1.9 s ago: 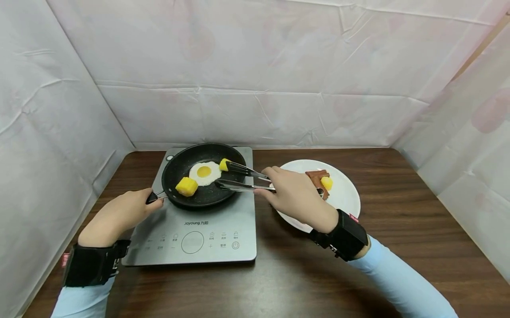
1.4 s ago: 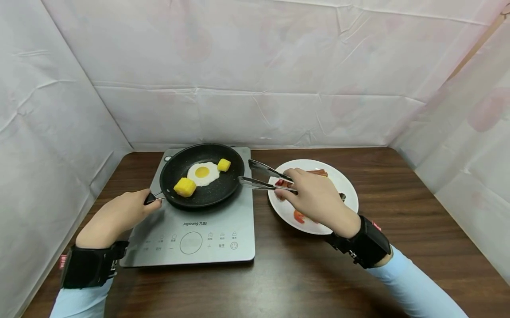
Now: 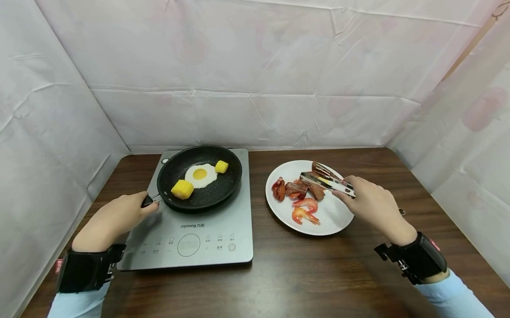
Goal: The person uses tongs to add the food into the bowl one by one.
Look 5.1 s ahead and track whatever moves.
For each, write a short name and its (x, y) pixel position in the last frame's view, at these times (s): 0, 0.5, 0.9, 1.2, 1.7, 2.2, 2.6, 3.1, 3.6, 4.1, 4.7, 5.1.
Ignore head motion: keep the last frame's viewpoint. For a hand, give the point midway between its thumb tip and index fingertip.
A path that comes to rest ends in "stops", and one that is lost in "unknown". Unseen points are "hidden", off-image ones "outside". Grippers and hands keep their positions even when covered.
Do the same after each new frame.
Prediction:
metal tongs: (335, 183) (337, 187) (334, 189) (333, 191) (334, 190) (335, 191) (335, 191) (335, 189) (333, 186) (328, 181) (315, 173) (299, 167)
bacon strip: (316, 191) (316, 191) (316, 191) (317, 187) (320, 187) (320, 188) (320, 189) (320, 187) (319, 186) (312, 181) (300, 175) (283, 170)
right hand: (340, 189) (341, 194) (340, 198) (340, 200) (342, 198) (343, 200) (342, 200) (341, 198) (340, 195) (333, 189) (323, 184) (307, 178)

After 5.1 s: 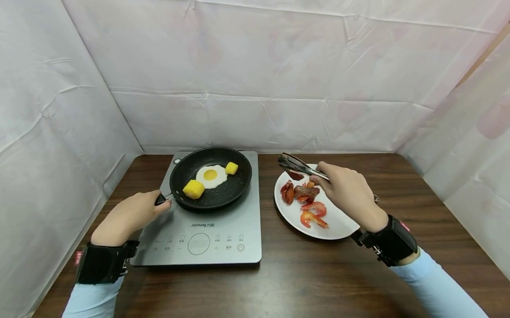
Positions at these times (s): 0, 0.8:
metal tongs: (308, 170) (252, 173)
bacon strip: (293, 172) (239, 178)
right hand: (316, 181) (260, 183)

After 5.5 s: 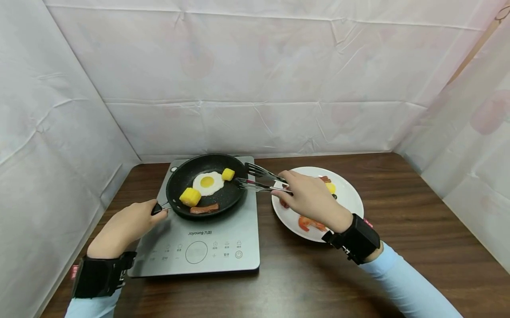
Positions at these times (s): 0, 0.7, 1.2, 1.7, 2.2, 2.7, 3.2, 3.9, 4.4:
metal tongs: (269, 181) (297, 177) (322, 179) (342, 187) (350, 193) stops
right hand: (277, 190) (304, 186) (330, 187) (350, 195) (356, 201) (357, 204) stops

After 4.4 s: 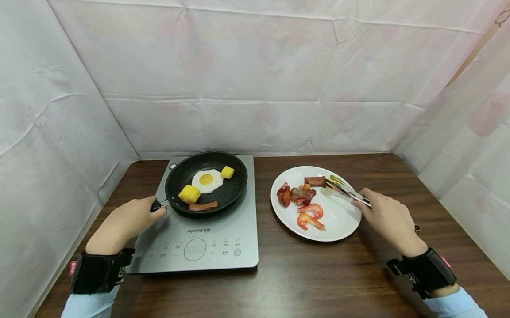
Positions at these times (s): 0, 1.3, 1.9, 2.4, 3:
metal tongs: (351, 193) (325, 179) (297, 175) (276, 174) (249, 179)
round yellow food piece: (334, 182) (307, 168) (276, 165) (254, 164) (228, 172)
right hand: (358, 203) (332, 189) (304, 186) (284, 185) (259, 189)

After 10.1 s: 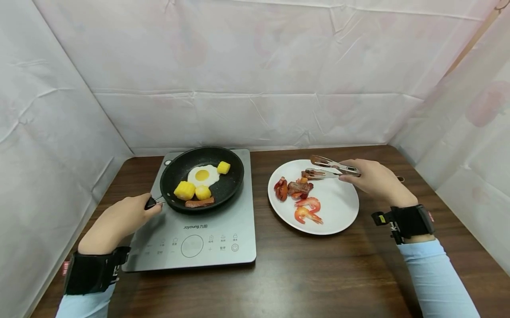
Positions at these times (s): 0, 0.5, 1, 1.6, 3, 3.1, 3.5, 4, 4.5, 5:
metal tongs: (336, 170) (337, 172) (337, 173) (336, 172) (336, 173) (336, 173) (334, 169) (324, 163) (311, 157) (297, 153)
bacon strip: (312, 174) (312, 174) (312, 174) (311, 170) (309, 170) (309, 170) (308, 166) (299, 160) (283, 154) (268, 147)
right hand: (341, 171) (341, 174) (340, 174) (339, 174) (340, 174) (340, 173) (338, 171) (331, 165) (318, 160) (302, 156)

